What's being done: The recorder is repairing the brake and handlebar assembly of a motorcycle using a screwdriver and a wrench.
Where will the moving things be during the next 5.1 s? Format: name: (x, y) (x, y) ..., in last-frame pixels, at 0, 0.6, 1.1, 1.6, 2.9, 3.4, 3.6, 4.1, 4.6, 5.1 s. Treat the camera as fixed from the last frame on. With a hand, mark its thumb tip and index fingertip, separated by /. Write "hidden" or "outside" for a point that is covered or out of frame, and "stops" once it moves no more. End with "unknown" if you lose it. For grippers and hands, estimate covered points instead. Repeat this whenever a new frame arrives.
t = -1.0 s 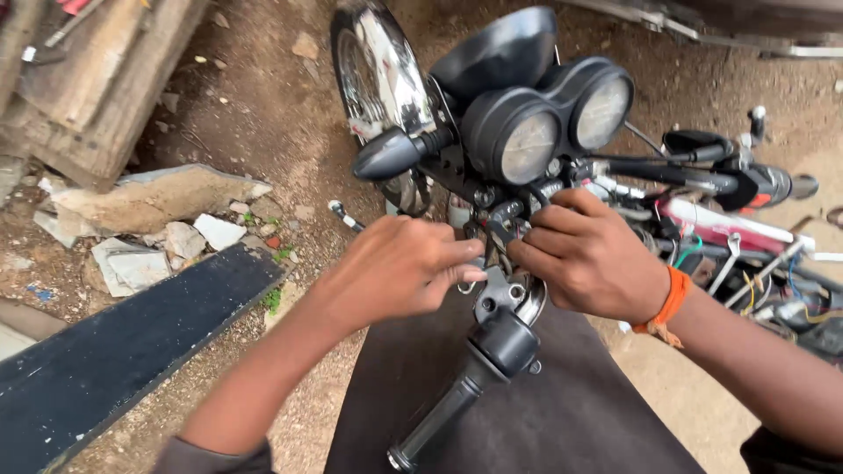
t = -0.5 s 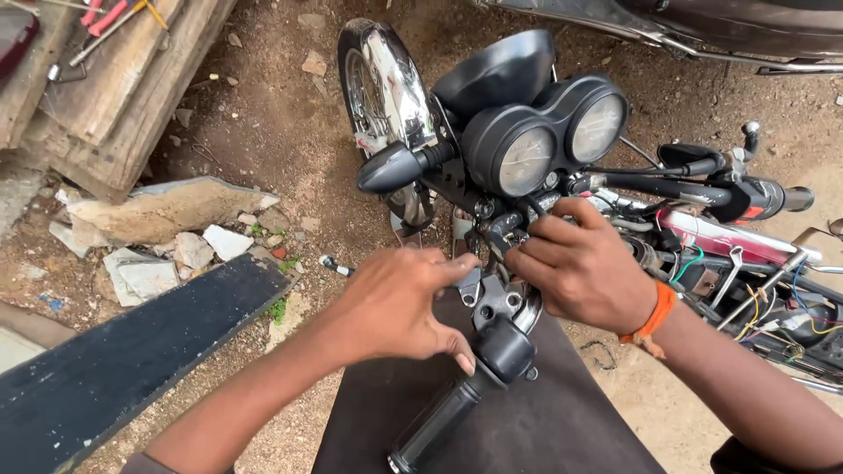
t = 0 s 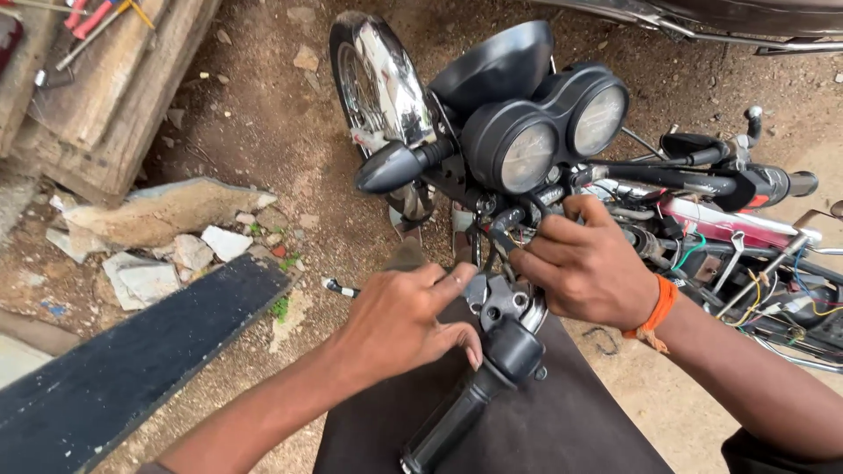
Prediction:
black handlebar lever with ball tip: (402, 294) (406, 329) (418, 327) (413, 326) (415, 324) (412, 321) (409, 305) (412, 320) (450, 271) (444, 273)
black control cable with rubber boot: (540, 221) (530, 224) (513, 244) (553, 222) (521, 228) (532, 207) (540, 208) (548, 213) stops
left hand: (478, 346)/(466, 269) (480, 346)/(468, 275) (467, 316)/(473, 279) (462, 316)/(469, 271) (453, 328)/(468, 263) (454, 328)/(461, 264) (488, 296)/(473, 244) (506, 268)/(488, 276) (485, 237)/(474, 252) (500, 230)/(453, 291)
right hand: (535, 282)/(516, 257) (537, 282)/(511, 262) (520, 287)/(513, 277) (528, 266)/(513, 253) (512, 282)/(521, 270) (520, 282)/(507, 260) (527, 282)/(510, 255) (536, 273)/(510, 247) (534, 266)/(511, 247) (529, 267)/(511, 248)

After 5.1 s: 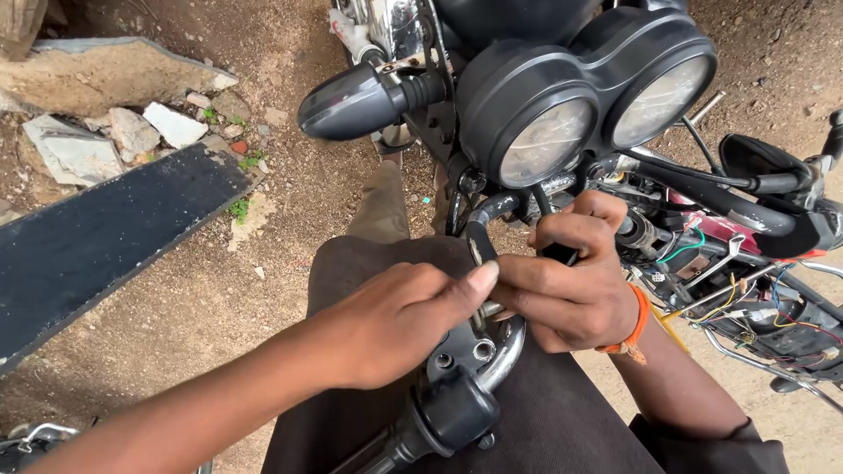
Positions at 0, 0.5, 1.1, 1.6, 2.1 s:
black handlebar lever with ball tip: (402, 316) (355, 352) (360, 360) (371, 351) (378, 362)
black control cable with rubber boot: (557, 252) (560, 251) (551, 244) (543, 224) (549, 236)
left hand: (488, 273)/(411, 335) (462, 291)/(442, 283) (401, 354)/(394, 320) (437, 357)/(413, 330) (447, 380)/(413, 348)
right hand: (515, 312)/(499, 286) (519, 315)/(499, 286) (516, 318)/(480, 281) (518, 303)/(479, 276) (515, 303)/(482, 267)

